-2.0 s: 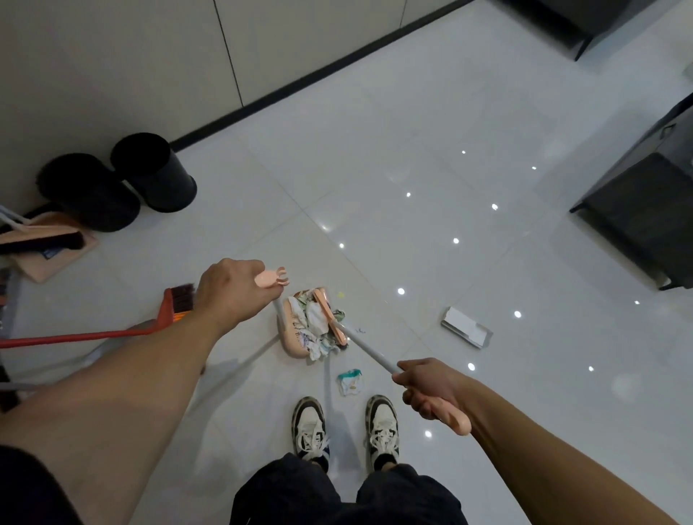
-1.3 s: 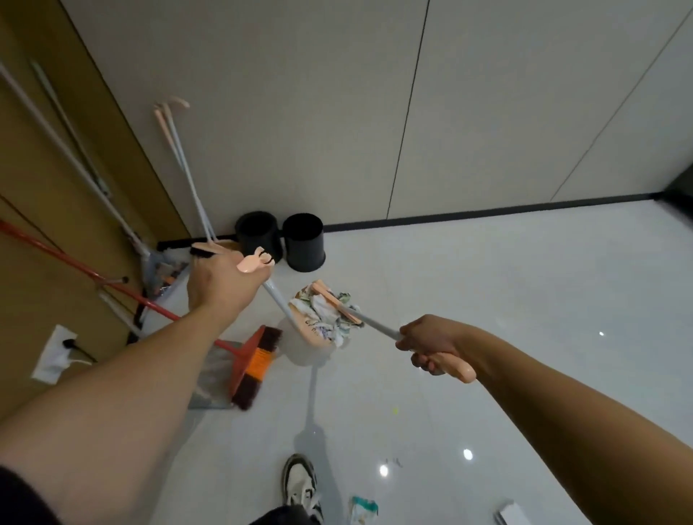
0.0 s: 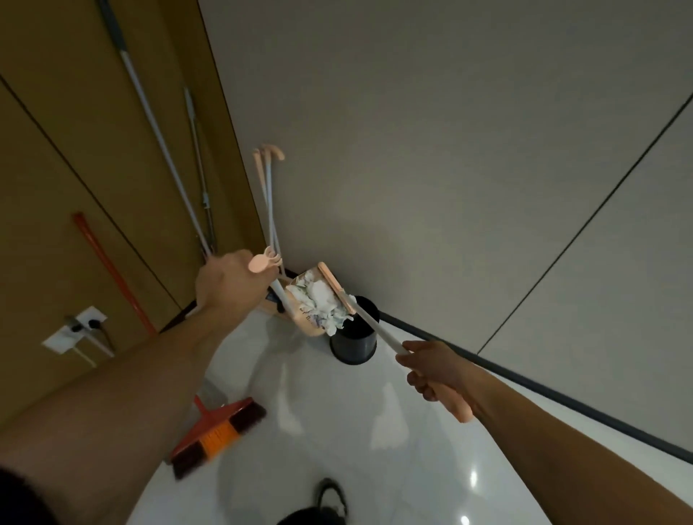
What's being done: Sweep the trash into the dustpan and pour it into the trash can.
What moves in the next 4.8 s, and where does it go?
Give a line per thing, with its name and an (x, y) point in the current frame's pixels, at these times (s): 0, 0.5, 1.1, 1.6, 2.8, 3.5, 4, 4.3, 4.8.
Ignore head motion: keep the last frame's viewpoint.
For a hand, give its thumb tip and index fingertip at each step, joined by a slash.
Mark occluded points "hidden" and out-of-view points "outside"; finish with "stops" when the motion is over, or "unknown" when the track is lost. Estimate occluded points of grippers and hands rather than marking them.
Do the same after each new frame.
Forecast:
peach long-handled dustpan: (309, 310) (358, 293) (417, 293) (413, 287) (412, 275) (414, 266) stops
peach broom with gray shaft: (360, 311) (403, 294) (448, 288) (446, 286) (453, 286) (452, 288) (449, 282) stops
pile of crumpled paper: (321, 302) (366, 287) (425, 288) (422, 284) (420, 273) (422, 267) (424, 275) stops
left hand: (273, 265)/(254, 276) (325, 249)/(306, 256) (387, 260)/(367, 272) (391, 265)/(375, 271) (394, 264)/(380, 268) (400, 275)/(388, 272) (400, 287)/(389, 285) (403, 291)/(390, 289) (401, 284)/(385, 283)
right hand: (398, 358)/(398, 353) (447, 327)/(444, 319) (495, 318)/(483, 309) (491, 319)/(483, 315) (493, 316)/(485, 315) (491, 318)/(482, 315) (486, 315)/(478, 311) stops

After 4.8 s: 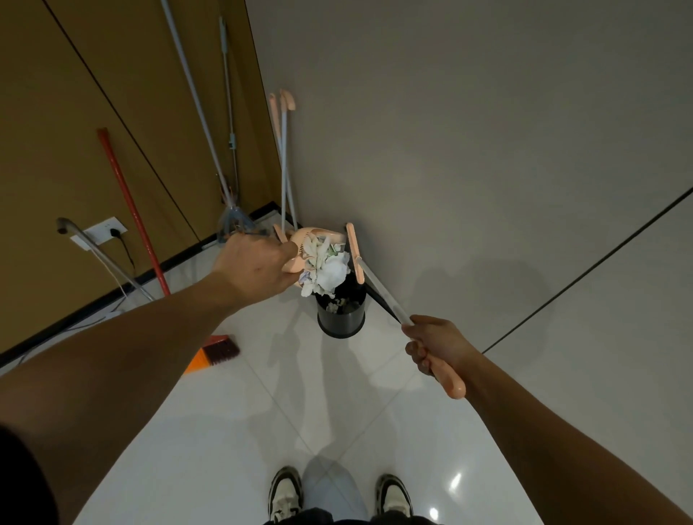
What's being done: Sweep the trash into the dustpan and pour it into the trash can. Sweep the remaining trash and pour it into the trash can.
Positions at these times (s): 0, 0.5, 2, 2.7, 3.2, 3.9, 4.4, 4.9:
peach long-handled dustpan: (315, 254) (317, 253) (320, 241) (318, 245) (309, 269) outside outside outside
peach broom with gray shaft: (374, 280) (371, 270) (375, 277) (374, 273) (370, 289) outside outside outside
pile of crumpled paper: (325, 265) (328, 267) (343, 286) (341, 300) stops
left hand: (297, 268)/(277, 262) (301, 263)/(283, 256) (295, 271)/(282, 263) (299, 272)/(285, 264) (276, 282)/(253, 291) outside outside outside
right hand: (403, 330)/(408, 321) (397, 324)/(402, 314) (400, 326)/(405, 317) (399, 321)/(403, 312) (400, 337)/(400, 333) outside outside outside

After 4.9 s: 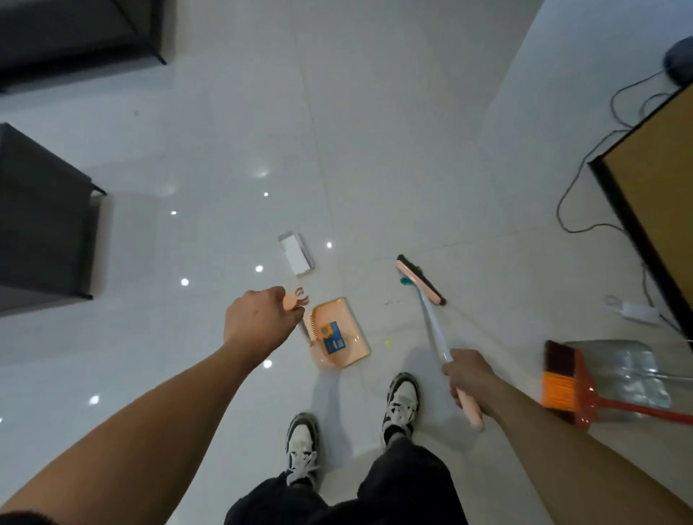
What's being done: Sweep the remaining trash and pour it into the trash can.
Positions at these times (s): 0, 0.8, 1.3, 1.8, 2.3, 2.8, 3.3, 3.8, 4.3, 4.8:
peach long-handled dustpan: (337, 332) (252, 386) (253, 380) (226, 387) (157, 331) (178, 261) (161, 281) (163, 362) outside outside
peach broom with gray shaft: (432, 314) (371, 399) (303, 414) (303, 391) (251, 293) (252, 240) (201, 276) (236, 380) outside outside
small white box: (296, 253) (296, 253) (296, 253) (296, 253) (296, 253) (291, 253) (252, 301) (292, 320) (408, 455) outside
teal and white wrapper: (407, 281) (341, 352) (297, 356) (275, 356) (218, 320) (220, 284) hidden hidden hidden hidden
left hand: (297, 306)/(277, 316) (227, 340)/(208, 348) (232, 337)/(212, 344) (192, 348)/(174, 358) (100, 316)/(90, 335) (122, 259)/(105, 276) (115, 269)/(102, 284) (147, 320)/(128, 327) outside outside
right hand: (453, 370)/(448, 361) (396, 502)/(390, 480) (326, 496)/(323, 482) (320, 472)/(338, 442) (280, 344)/(284, 331) (268, 274)/(279, 267) (236, 299)/(250, 289) (229, 463)/(262, 443) outside outside

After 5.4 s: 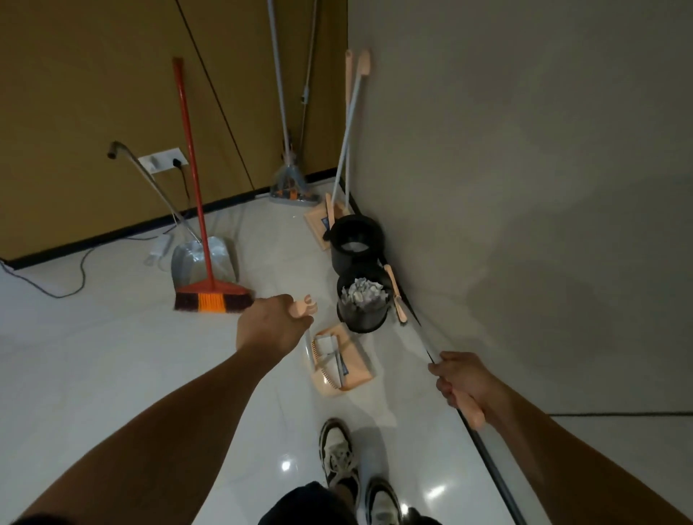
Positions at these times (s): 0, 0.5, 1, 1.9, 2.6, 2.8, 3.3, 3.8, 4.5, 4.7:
peach long-handled dustpan: (339, 359) (305, 337) (339, 322) (372, 282) (375, 288) (371, 293) (364, 310) (375, 301) (360, 338) (345, 369)
peach broom with gray shaft: (415, 327) (367, 303) (396, 291) (400, 222) (410, 283) (408, 281) (411, 278) (395, 273) (412, 344) (402, 359)
black round trash can: (364, 298) (328, 295) (306, 289) stops
pile of crumpled paper: (364, 293) (330, 294) (309, 288) stops
small white box: (330, 359) (304, 349) (330, 336) (356, 310) (357, 312) (355, 315) (346, 330) (356, 326) (348, 344) (337, 368)
crumpled white paper wad: hidden (384, 278) (384, 278) (384, 278) (397, 286) (399, 296) (402, 303) (402, 303) (395, 337) (391, 352)
crumpled white paper wad: (394, 308) (394, 308) (394, 308) (394, 308) (399, 314) (400, 317) (415, 309) (415, 309) (422, 341) (419, 348)
left hand: (310, 312)/(291, 318) (289, 292)/(276, 301) (300, 280)/(289, 294) (337, 262)/(329, 277) (345, 266)/(338, 280) (331, 271)/(323, 284) (330, 275)/(323, 288) (348, 292)/(338, 308) (327, 323)/(318, 339) (319, 338)/(304, 348)
right hand: (430, 370)/(437, 361) (389, 355)/(387, 354) (411, 324)/(419, 323) (418, 248)/(419, 243) (429, 318)/(428, 318) (432, 310)/(435, 311) (447, 299)/(445, 303) (434, 296)/(425, 295) (454, 387)/(448, 384) (443, 406)/(441, 401)

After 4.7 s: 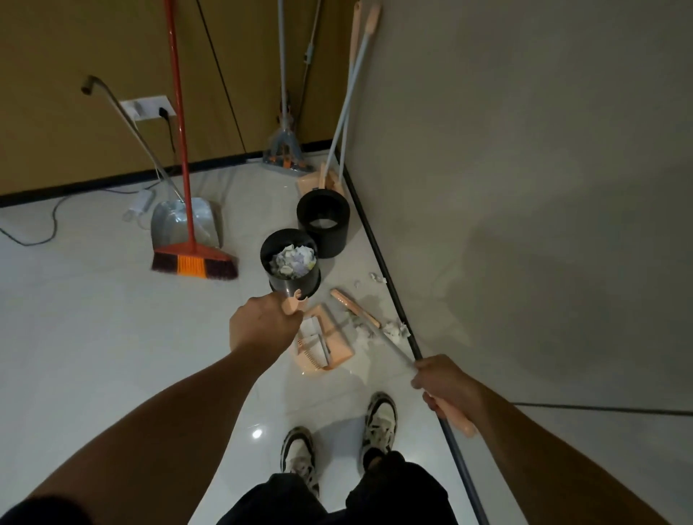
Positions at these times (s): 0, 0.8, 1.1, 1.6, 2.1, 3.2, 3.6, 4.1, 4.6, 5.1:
peach long-handled dustpan: (322, 340) (335, 334) (317, 350) (304, 327) (328, 287) (326, 276) (316, 299) (283, 330) (307, 357) (297, 350)
peach broom with gray shaft: (381, 336) (392, 319) (381, 363) (366, 280) (374, 248) (378, 249) (383, 296) (345, 374) (369, 378) (357, 349)
small white box: (314, 340) (328, 336) (309, 349) (297, 327) (323, 287) (321, 276) (309, 298) (277, 328) (301, 356) (290, 348)
crumpled white paper wad: (395, 330) (395, 330) (388, 355) (385, 377) stops
left hand: (297, 306)/(281, 315) (309, 313)/(292, 326) (298, 316)/(282, 325) (285, 286)/(268, 295) (307, 248)/(294, 255) (307, 236)/(291, 239) (305, 252)/(289, 256) (266, 295)/(251, 298) (278, 319)/(257, 321) (288, 310)/(273, 310)
right hand: (417, 385)/(415, 380) (426, 366)/(421, 363) (408, 418)/(405, 426) (377, 334)/(378, 333) (388, 291)/(386, 299) (390, 295)/(386, 300) (394, 347)/(387, 361) (349, 443)/(342, 449) (364, 431)/(359, 441) (361, 409)/(359, 410)

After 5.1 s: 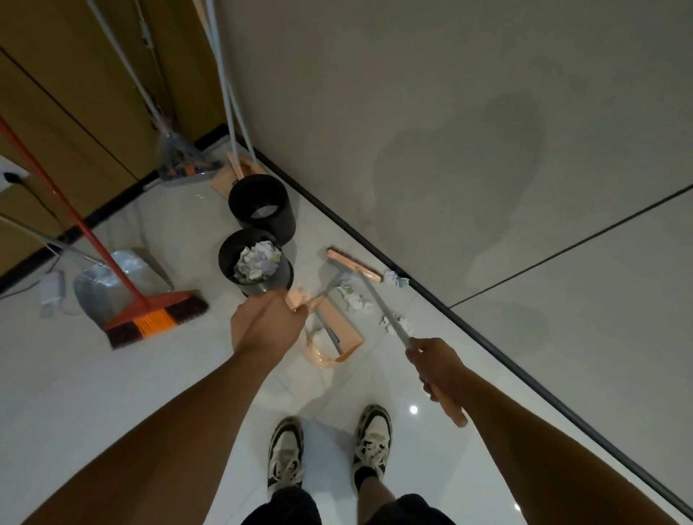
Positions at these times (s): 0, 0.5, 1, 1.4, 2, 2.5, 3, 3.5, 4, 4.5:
peach long-handled dustpan: (330, 332) (322, 338) (327, 340) (317, 343) (309, 339) (311, 338) (308, 345) (309, 366) (301, 396) (284, 409)
peach broom with gray shaft: (379, 301) (357, 348) (428, 357) (360, 354) (387, 317) (389, 312) (358, 343) (390, 328) (374, 356) (346, 350)
small white box: (323, 334) (316, 339) (317, 340) (308, 343) (302, 343) (302, 343) (300, 349) (301, 373) (293, 405) (279, 419)
crumpled white paper wad: (352, 297) (338, 329) (332, 326) (325, 317) (321, 310) (323, 309) (322, 313) (306, 334) (303, 339) (291, 355)
crumpled white paper wad: (395, 324) (395, 324) (395, 324) (336, 337) (324, 325) (324, 324) (318, 337) (325, 360) (317, 383) (298, 398)
left hand: (299, 301)/(285, 309) (301, 297)/(286, 307) (287, 303)/(271, 310) (287, 310)/(267, 317) (286, 302)/(271, 312) (290, 300)/(271, 310) (282, 305)/(263, 314) (252, 358)/(234, 377) (243, 380)/(225, 402) (216, 422)/(199, 450)
right hand: (413, 350)/(411, 352) (404, 396)/(395, 398) (433, 413)/(430, 419) (398, 416)/(395, 408) (406, 368)/(408, 372) (409, 367)/(410, 362) (406, 405)/(405, 394) (412, 379)/(416, 375) (433, 403)/(427, 392) (393, 403)/(388, 390)

